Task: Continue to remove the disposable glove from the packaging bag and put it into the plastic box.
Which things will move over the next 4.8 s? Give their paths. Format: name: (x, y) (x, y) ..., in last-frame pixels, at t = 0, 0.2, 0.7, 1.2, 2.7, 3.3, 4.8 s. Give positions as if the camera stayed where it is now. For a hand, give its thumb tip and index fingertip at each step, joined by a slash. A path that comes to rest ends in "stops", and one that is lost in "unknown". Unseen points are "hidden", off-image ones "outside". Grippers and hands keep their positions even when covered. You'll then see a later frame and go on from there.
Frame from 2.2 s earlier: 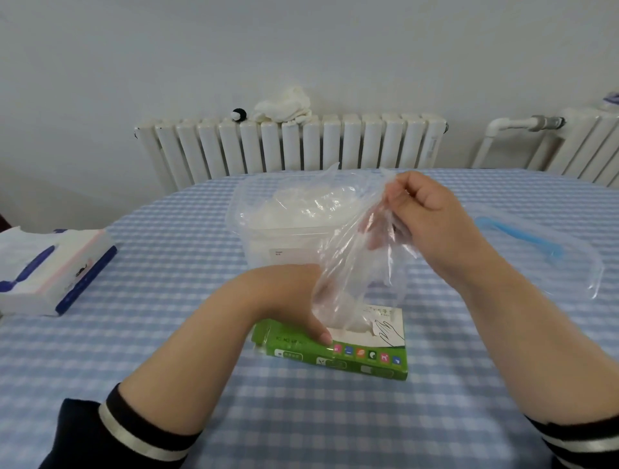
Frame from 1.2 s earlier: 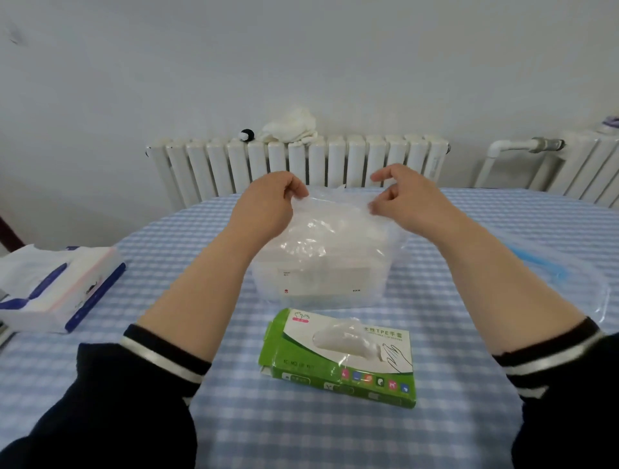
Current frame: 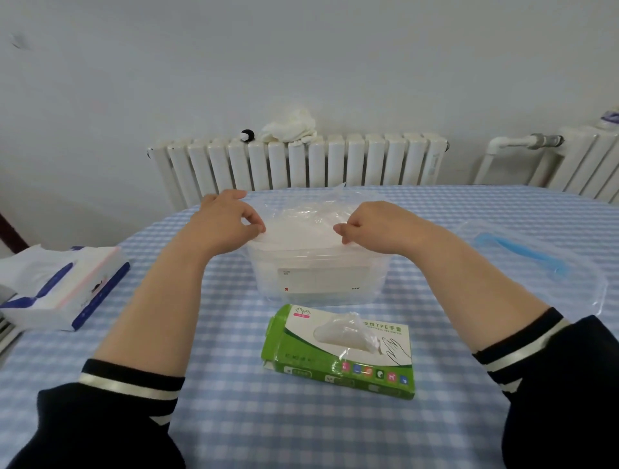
clear disposable glove: (347, 331) (347, 331) (347, 331) (346, 323) (323, 219) (319, 223) (319, 223)
left hand: (261, 224)/(265, 226) (260, 220)/(264, 228) (291, 211)/(291, 219) (340, 357)/(341, 306) (283, 212)/(279, 199) (258, 200)/(279, 208) (325, 355)/(324, 301)
right hand: (336, 222)/(348, 244) (352, 220)/(359, 232) (329, 302)/(337, 290) (334, 314)/(349, 323) (361, 201)/(366, 188) (380, 219)/(376, 212) (337, 321)/(348, 315)

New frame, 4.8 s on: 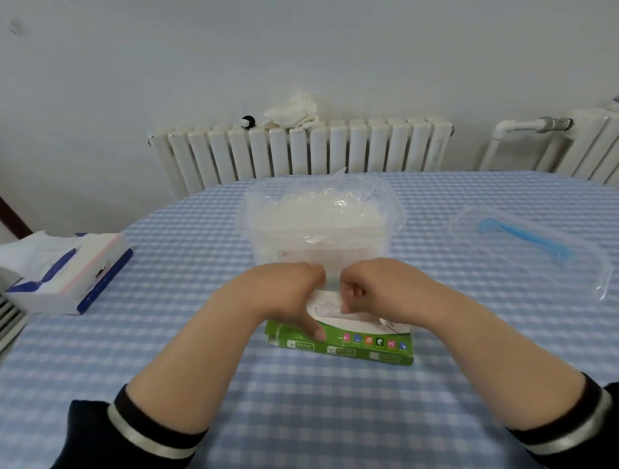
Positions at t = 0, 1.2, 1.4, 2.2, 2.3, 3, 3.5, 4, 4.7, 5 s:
clear disposable glove: hidden (354, 257) (360, 246) (342, 238) (342, 231) (326, 205) (321, 202) (321, 202) hidden hidden
clear disposable glove: hidden hidden hidden (357, 341) (357, 341) (357, 341) (357, 341) (362, 346) (357, 271) (345, 238)
left hand: (325, 336)/(324, 284) (340, 328)/(330, 296) (336, 250)/(354, 251) (334, 196)/(341, 214) (322, 187)/(334, 204) (281, 172)/(269, 157) (276, 178)/(273, 178) (335, 226)/(317, 246) (341, 227)/(341, 239) (307, 185)/(310, 187)
right hand: (337, 303)/(348, 298) (397, 182)/(381, 191) (396, 186)/(384, 184) (349, 221)/(353, 224) (349, 221)/(360, 222) (370, 166)/(380, 165) (361, 199)/(360, 204) (341, 306)/(326, 276) (354, 229)/(367, 224) (377, 195)/(388, 185)

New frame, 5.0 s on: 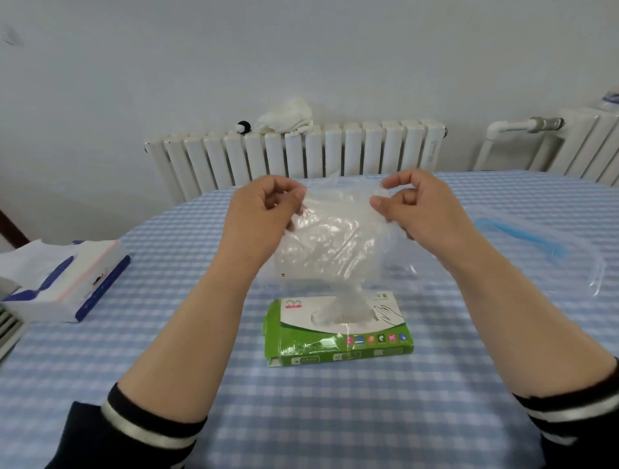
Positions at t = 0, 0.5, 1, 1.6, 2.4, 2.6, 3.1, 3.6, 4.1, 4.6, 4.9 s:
clear disposable glove: (339, 240) (316, 210) (309, 206) (308, 202) (308, 202) hidden hidden hidden hidden hidden hidden
clear disposable glove: (346, 308) (346, 308) (346, 308) (346, 308) (342, 283) (336, 248) (340, 251) (319, 199) (311, 208) (313, 214) (312, 224)
left hand: (301, 189)/(304, 191) (258, 179)/(264, 186) (252, 194)/(262, 177) (267, 167)/(278, 180) (334, 334)/(321, 302) (326, 340)/(329, 310) (322, 195)/(317, 191) (264, 172)/(264, 165) (285, 197)/(289, 197) (308, 196)/(299, 206) (290, 244)/(296, 232)
right hand: (370, 197)/(380, 187) (358, 184)/(361, 181) (336, 208)/(344, 235) (367, 191)/(371, 204) (329, 247)/(344, 261) (349, 203)/(359, 234) (351, 193)/(381, 235) (333, 173)/(347, 165) (313, 203)/(318, 192) (311, 229)/(317, 220) (311, 226)/(314, 224)

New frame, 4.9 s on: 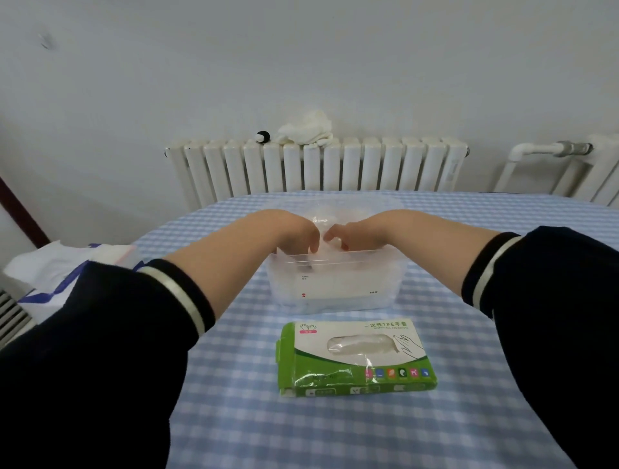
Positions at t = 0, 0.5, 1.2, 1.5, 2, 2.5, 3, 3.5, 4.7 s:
green and white glove package: (356, 357) (356, 357) (356, 357) (356, 364) (352, 369) (349, 371) (352, 371) (351, 363) (351, 363)
clear disposable glove: hidden hidden hidden hidden hidden hidden (350, 299) (350, 294) (367, 243)
left hand: (306, 261)/(313, 249) (309, 258)/(302, 249) (351, 311)/(346, 292) (337, 389)/(338, 328) (326, 386)/(342, 327) (321, 385)/(348, 325) (327, 393)/(337, 339) (314, 224)/(355, 267) (326, 216)/(361, 196)
right hand: (328, 244)/(330, 241) (351, 258)/(349, 259) (348, 349)/(332, 327) (349, 348)/(324, 345) (341, 340)/(340, 342) (341, 351)/(343, 357) (373, 244)/(372, 264) (369, 281)/(395, 274) (414, 222)/(408, 198)

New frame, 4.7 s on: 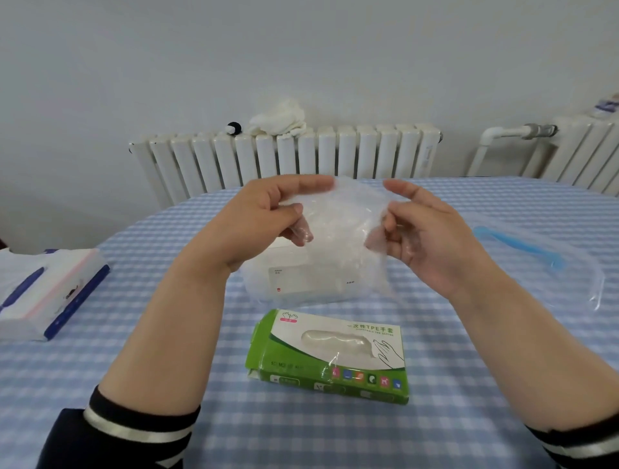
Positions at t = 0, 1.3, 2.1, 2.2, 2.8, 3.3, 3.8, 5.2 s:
clear disposable glove: (339, 232) (303, 211) (303, 211) (303, 211) hidden hidden hidden hidden
clear disposable glove: hidden hidden (331, 335) (331, 332) (331, 276) (339, 299) (319, 212) (317, 216)
left hand: (295, 207)/(330, 184) (252, 190)/(266, 187) (308, 379)/(318, 318) (309, 379)/(317, 318) (324, 319)/(324, 287) (317, 222)/(346, 225) (261, 183)/(284, 175) (279, 204)/(290, 240)
right hand: (385, 208)/(379, 184) (333, 316)/(316, 307) (329, 330)/(328, 335) (327, 318)/(328, 324) (360, 230)/(335, 244) (351, 243)/(322, 255) (404, 191)/(339, 220) (335, 279)/(337, 298)

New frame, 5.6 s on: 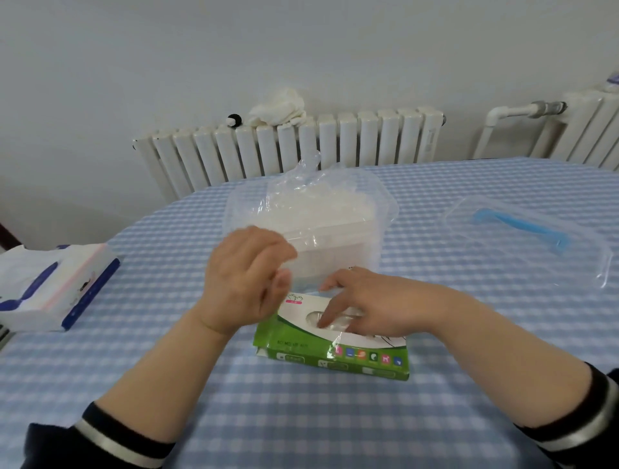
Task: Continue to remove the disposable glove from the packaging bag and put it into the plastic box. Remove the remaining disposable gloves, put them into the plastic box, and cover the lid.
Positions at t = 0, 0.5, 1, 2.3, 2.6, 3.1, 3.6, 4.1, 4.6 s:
clear disposable glove: hidden hidden (335, 277) (329, 194) (314, 199) stops
left hand: (289, 254)/(293, 247) (326, 346)/(333, 298) (311, 347)/(326, 308) (260, 186)/(285, 185) (298, 201)/(275, 197) (297, 203)/(278, 190) (265, 198)/(281, 216) (221, 171)/(240, 176) (299, 214)/(289, 229)
right hand: (341, 327)/(313, 323) (323, 317)/(329, 320) (355, 227)/(339, 236) (400, 181)/(343, 212) (419, 175)/(380, 188) (390, 174)/(380, 190) (323, 318)/(321, 316) (346, 332)/(305, 328) (309, 326)/(317, 333)

